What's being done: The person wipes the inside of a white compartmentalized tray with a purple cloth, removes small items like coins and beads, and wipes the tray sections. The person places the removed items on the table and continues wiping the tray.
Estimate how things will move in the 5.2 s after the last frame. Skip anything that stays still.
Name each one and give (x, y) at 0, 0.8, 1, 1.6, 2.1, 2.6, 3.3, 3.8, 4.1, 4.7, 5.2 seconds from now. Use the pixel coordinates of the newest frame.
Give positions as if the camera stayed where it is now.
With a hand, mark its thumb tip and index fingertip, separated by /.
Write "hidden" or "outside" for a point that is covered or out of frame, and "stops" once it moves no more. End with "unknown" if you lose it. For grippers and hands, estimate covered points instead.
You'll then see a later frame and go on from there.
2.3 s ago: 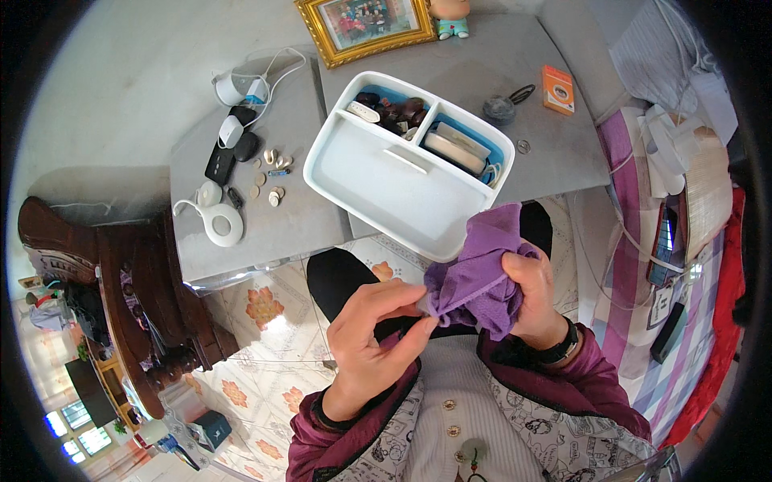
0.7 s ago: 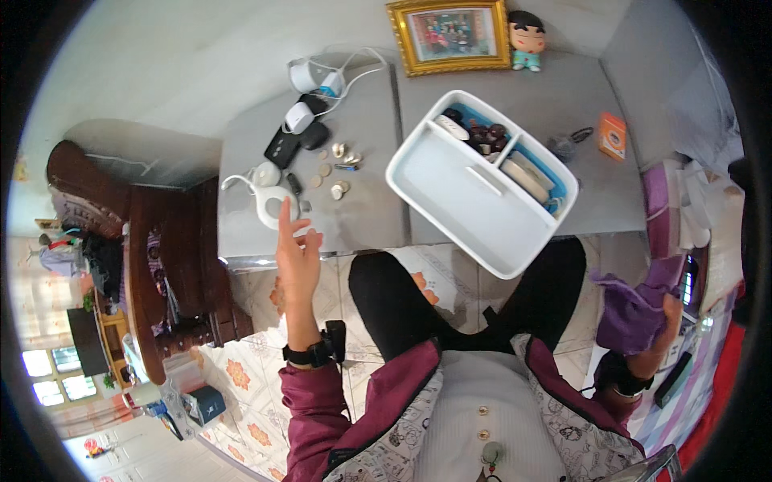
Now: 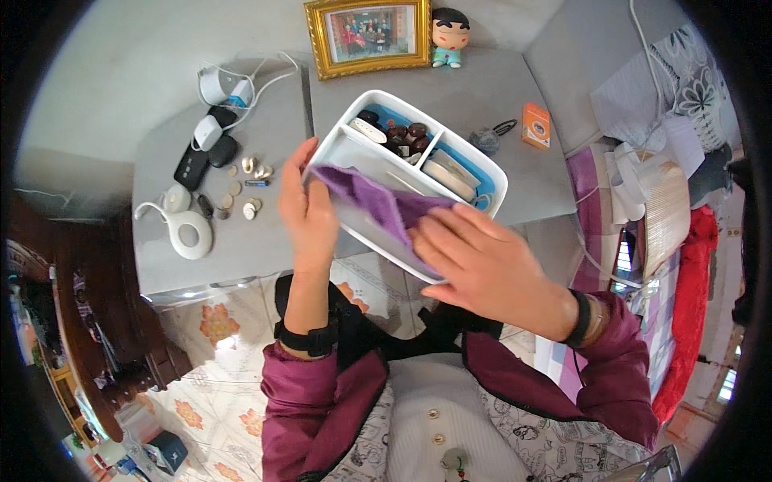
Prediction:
purple cloth: (384, 205) (438, 246) (459, 241) (427, 221) (519, 290) (512, 220) (502, 291) (405, 182) (433, 191) (386, 279) (344, 154)
white and blue compartment tray: (404, 183) (426, 173) (426, 175) (428, 179) (407, 183) (404, 182) (406, 185) (406, 185) (400, 183) (403, 203) (404, 199)
left hand: (316, 172)/(312, 141) (356, 155)/(346, 135) (358, 155)/(350, 139) (348, 181)/(343, 159) (313, 179)/(317, 154) (314, 181)/(319, 154) (363, 250)/(346, 212) (396, 232)/(380, 206) (438, 230)/(438, 207) (361, 274)/(370, 256) (345, 212)/(347, 174)
right hand: (435, 290)/(423, 232) (480, 269)/(459, 227) (491, 258)/(474, 217) (463, 301)/(444, 250) (577, 251)/(564, 239) (507, 266)/(485, 236) (527, 310)/(513, 290) (497, 172)/(494, 145) (462, 147)/(450, 137) (458, 154)/(445, 147) (461, 155)/(450, 146)

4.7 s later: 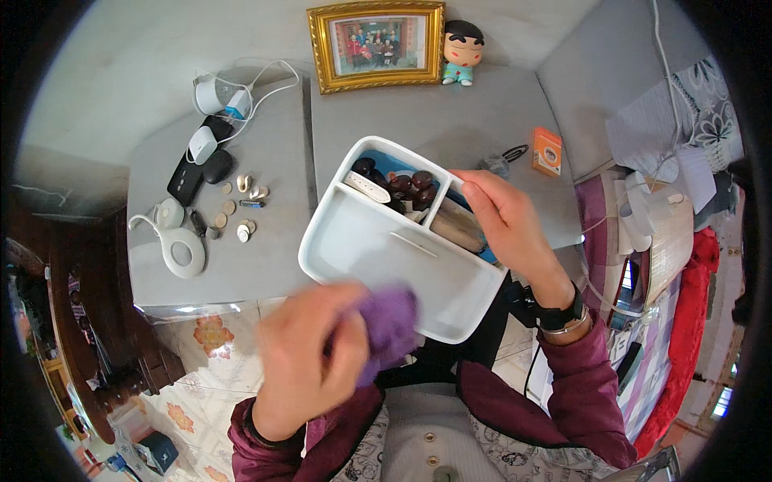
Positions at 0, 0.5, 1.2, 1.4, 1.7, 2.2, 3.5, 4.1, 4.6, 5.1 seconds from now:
purple cloth: (384, 328) (343, 183) (449, 288) (452, 369) (367, 279) (395, 240) (421, 253) (301, 241) (386, 283) (388, 258)
left hand: (358, 321)/(368, 303) (342, 247)/(346, 205) (461, 331)/(467, 302) (440, 387)/(452, 378) (352, 291)/(367, 260) (393, 266)/(406, 239) (424, 294)/(436, 279) (297, 276)/(299, 266) (423, 343)/(439, 325) (380, 255)/(380, 233)
right hand: (466, 187)/(453, 177) (470, 188)/(458, 176) (469, 189)/(459, 178) (469, 187)/(458, 176) (467, 188)/(457, 178) (461, 191)/(452, 182) (454, 194)/(447, 182) stops

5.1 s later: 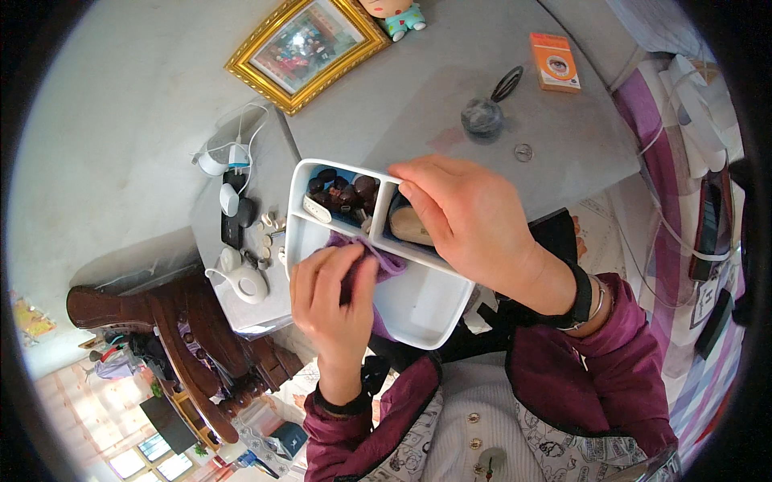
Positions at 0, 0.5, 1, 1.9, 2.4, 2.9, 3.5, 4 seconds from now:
purple cloth: (372, 268) (348, 255) (363, 277) (398, 366) (398, 293) (426, 318) (371, 250) (301, 249)
left hand: (368, 263)/(352, 249) (356, 261)/(353, 244) (413, 301)/(430, 276) (270, 344)/(268, 344) (410, 348)/(397, 306) (430, 347)/(434, 323) (376, 283)/(379, 259) (313, 235)/(296, 237)
right hand: (409, 187)/(406, 178) (409, 189)/(406, 180) (408, 190)/(405, 180) (414, 165)/(409, 159) (413, 180)/(404, 167) (413, 183)/(406, 172) stops

